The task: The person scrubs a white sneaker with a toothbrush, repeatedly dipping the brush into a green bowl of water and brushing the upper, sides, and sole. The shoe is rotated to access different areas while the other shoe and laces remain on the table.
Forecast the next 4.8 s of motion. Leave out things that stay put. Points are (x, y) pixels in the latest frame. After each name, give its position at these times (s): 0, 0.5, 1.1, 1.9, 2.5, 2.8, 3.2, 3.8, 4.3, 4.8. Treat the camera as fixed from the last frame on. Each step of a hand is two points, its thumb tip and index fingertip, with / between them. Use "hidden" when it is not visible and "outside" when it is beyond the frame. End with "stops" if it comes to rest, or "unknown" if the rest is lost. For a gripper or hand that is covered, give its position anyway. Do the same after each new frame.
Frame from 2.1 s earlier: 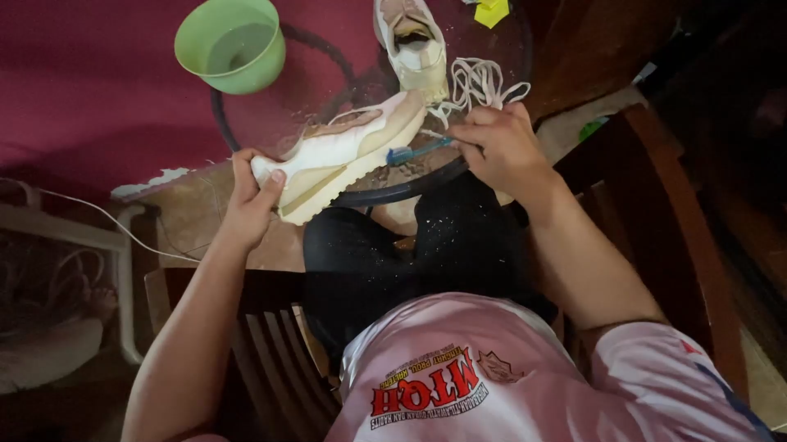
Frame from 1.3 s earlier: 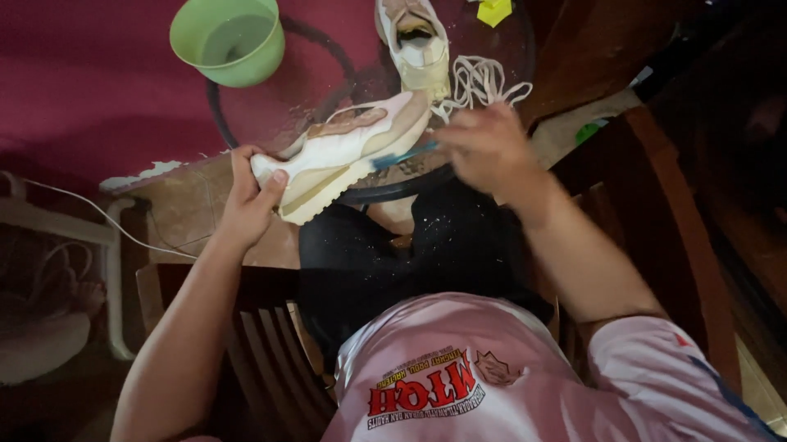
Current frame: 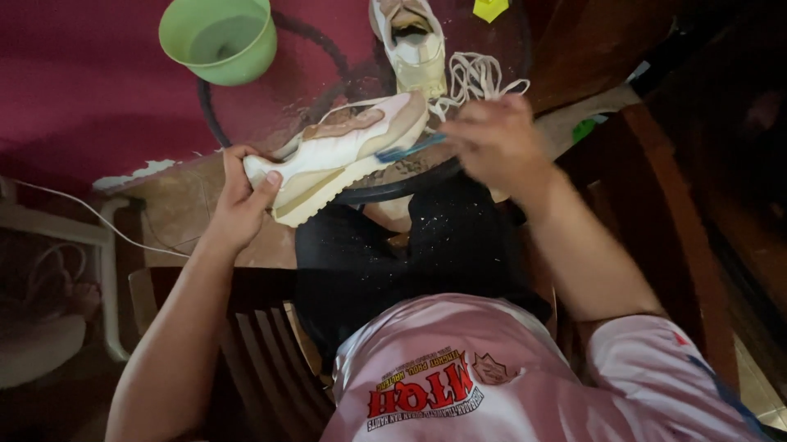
blue toothbrush: (416, 147) (400, 160) (447, 140) (460, 118) (425, 153) (448, 135) (447, 138) (463, 108) (413, 173) (436, 141)
right hand: (445, 140)/(434, 136) (434, 152)/(431, 152) (475, 139)/(468, 134) (494, 120)/(482, 115) (454, 150)/(445, 146) (477, 132)/(464, 131) (469, 135)/(461, 132) (483, 115)/(479, 109) (443, 158)/(441, 160) (471, 139)/(456, 138)

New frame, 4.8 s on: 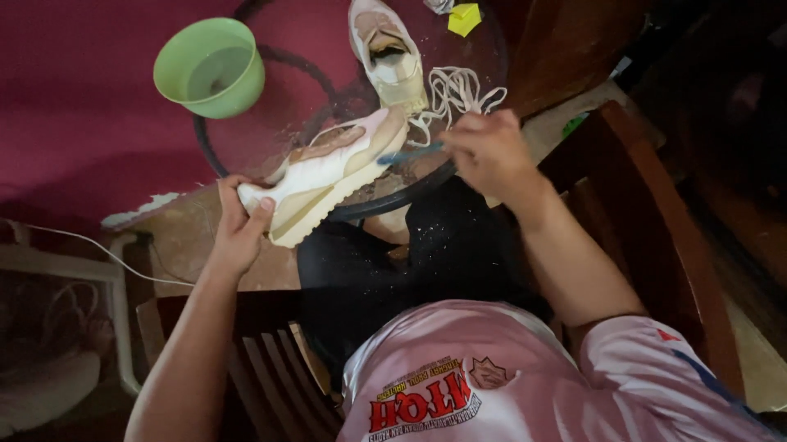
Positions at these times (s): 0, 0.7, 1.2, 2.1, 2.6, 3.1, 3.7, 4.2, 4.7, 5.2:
white and beige sneaker: (323, 176) (326, 173) (327, 174) (328, 173) (333, 188) (344, 186) (323, 168) (304, 187) (300, 188) (294, 191)
blue toothbrush: (418, 152) (450, 113) (410, 160) (451, 118) (429, 82) (449, 118) (414, 169) (384, 206) (368, 229) (404, 204)
left hand: (263, 197)/(248, 182) (266, 197)/(249, 180) (270, 196)/(254, 181) (267, 196)/(250, 181) (269, 204)/(254, 183) (275, 204)/(253, 163) (341, 226)/(313, 184) (361, 244)/(342, 208) (335, 243)/(326, 212) (332, 245)/(321, 215)
right hand: (451, 148)/(437, 148) (476, 116)/(464, 109) (435, 154)/(425, 150) (477, 123)/(467, 117) (443, 120)/(438, 92) (415, 186)/(416, 127) (371, 214)/(402, 153) (369, 258)/(374, 198) (394, 207)/(392, 193) (439, 186)/(436, 173)

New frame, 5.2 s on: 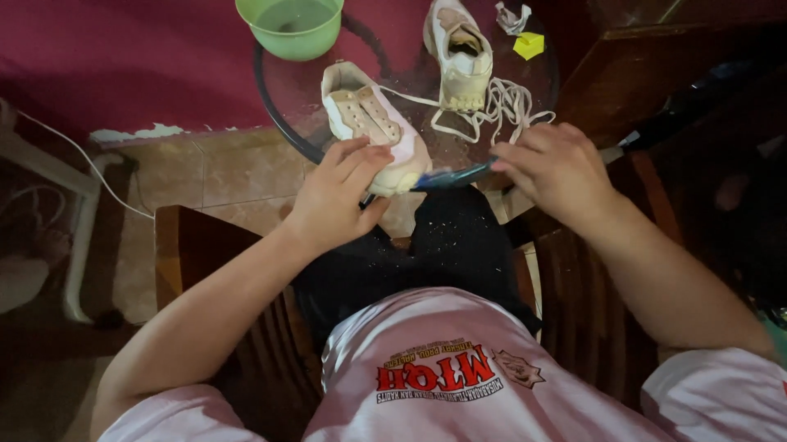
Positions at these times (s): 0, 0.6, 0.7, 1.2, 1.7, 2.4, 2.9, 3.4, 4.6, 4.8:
white and beige sneaker: (373, 130) (371, 131) (372, 128) (378, 121) (384, 116) (370, 129) (360, 110) (361, 108) (348, 96) (355, 98)
blue toothbrush: (459, 176) (426, 193) (435, 177) (426, 181) (409, 162) outside outside outside (405, 111) (396, 143)
left hand: (388, 192)/(392, 159) (382, 203)/(392, 169) (375, 202)/(386, 172) (370, 191)/(376, 160) (352, 183)/(357, 148) (350, 226)/(341, 187) (338, 193)/(332, 159) (338, 192)/(331, 149) (312, 159)/(303, 137) (313, 163)/(306, 145)
right hand: (498, 166)/(498, 155) (461, 179)/(452, 172) (465, 165)/(457, 159) (457, 165)/(452, 161) (439, 155)/(434, 150) outside outside outside (432, 135)/(430, 122) (426, 158)/(422, 157)

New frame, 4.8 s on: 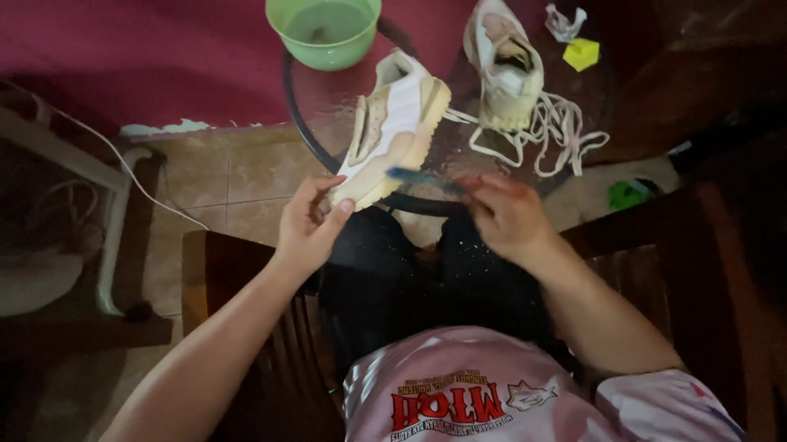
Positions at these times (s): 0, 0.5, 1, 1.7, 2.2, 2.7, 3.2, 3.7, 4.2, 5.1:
white and beige sneaker: (391, 135) (398, 137) (394, 137) (387, 139) (392, 137) (400, 140) (396, 134) (399, 131) (403, 135) (412, 135)
blue toothbrush: (430, 180) (462, 159) (471, 141) (430, 158) (428, 180) (426, 174) (418, 186) (435, 160) (423, 173) (427, 171)
left hand: (345, 202)/(339, 181) (352, 206)/(345, 183) (341, 203)/(338, 186) (323, 200)/(329, 176) (335, 204)/(339, 177) (347, 216)/(349, 185) (350, 209)/(353, 179) stops
right hand: (461, 199)/(457, 196) (492, 189)/(490, 178) (489, 165)/(486, 163) (459, 175)/(454, 172) (465, 189)/(443, 170) (460, 162)/(449, 154) (468, 167)/(455, 169) (478, 145)/(466, 148) (454, 156)/(448, 163) (465, 163)/(452, 155)

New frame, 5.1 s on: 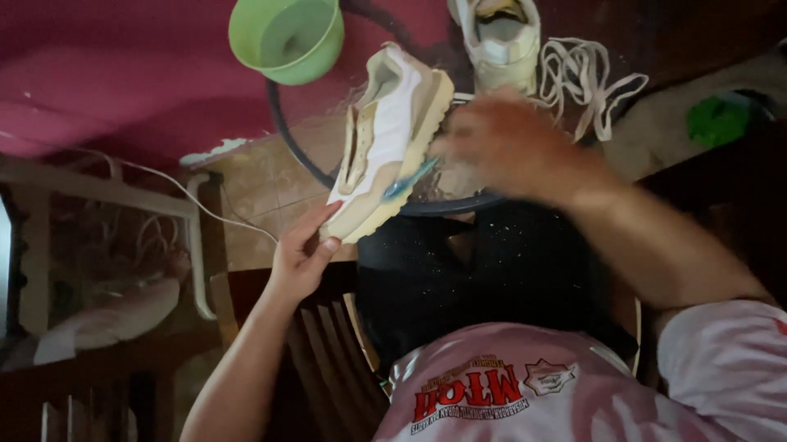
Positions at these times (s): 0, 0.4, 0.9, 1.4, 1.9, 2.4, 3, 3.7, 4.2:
white and beige sneaker: (387, 144) (393, 147) (392, 151) (393, 156) (394, 161) (392, 160) (393, 163) (396, 169) (395, 159)
blue toothbrush: (414, 177) (436, 163) (422, 177) (409, 209) (417, 214) (431, 188) (414, 213) (444, 185) (446, 172)
left hand: (336, 239)/(339, 203) (339, 241)/(343, 206) (334, 244)/(338, 211) (344, 247)/(343, 214) (342, 252)/(340, 219) (333, 256)/(332, 227) (342, 256)/(339, 221) (348, 260)/(346, 223) (338, 252)/(336, 218)
right hand: (454, 159)/(440, 151) (481, 148)/(465, 137) (466, 166)/(451, 148) (454, 175)/(436, 183) (458, 189)/(433, 194) (489, 157)/(461, 156) (456, 179)/(442, 194) (491, 171)/(472, 170) (474, 167)/(452, 165)

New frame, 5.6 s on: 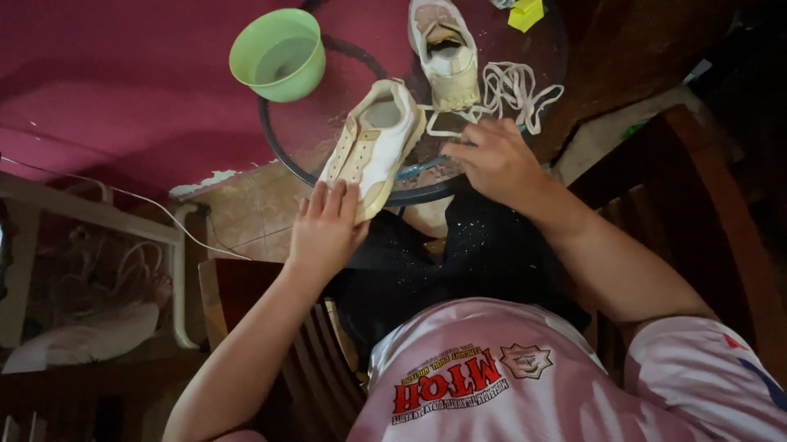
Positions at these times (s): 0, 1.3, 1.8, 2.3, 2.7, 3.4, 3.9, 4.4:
blue toothbrush: (425, 166) (407, 149) (413, 145) (405, 149) (388, 174) (429, 118) (403, 164) (414, 163)
left hand: (369, 219)/(355, 186) (347, 210)/(328, 180) (341, 217)/(324, 187) (345, 217)/(327, 187) stops
right hand: (457, 146)/(452, 158) (445, 150)/(429, 148) (456, 146)/(436, 137) (443, 146)/(428, 145) (429, 169)/(408, 163) (461, 132)/(446, 123) (440, 180)/(429, 174) (439, 180)/(425, 169)

